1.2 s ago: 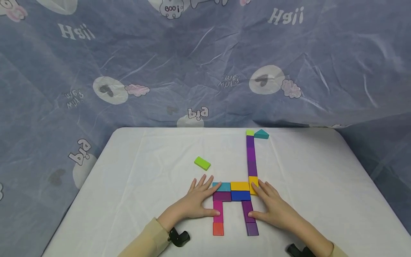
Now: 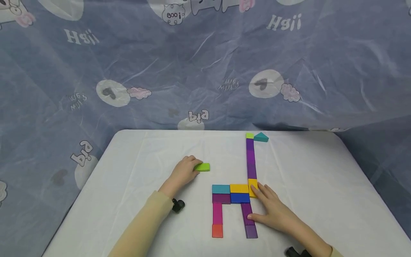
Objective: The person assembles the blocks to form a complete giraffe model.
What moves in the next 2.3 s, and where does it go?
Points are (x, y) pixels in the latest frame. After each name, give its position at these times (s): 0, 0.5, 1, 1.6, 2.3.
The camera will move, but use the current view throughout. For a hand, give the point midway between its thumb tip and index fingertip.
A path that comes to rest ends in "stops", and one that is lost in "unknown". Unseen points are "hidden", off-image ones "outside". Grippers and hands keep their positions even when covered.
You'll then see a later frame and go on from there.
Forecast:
lime green rectangular block: (202, 167) (200, 176) (201, 192) stops
left hand: (205, 168) (204, 180) (205, 196) stops

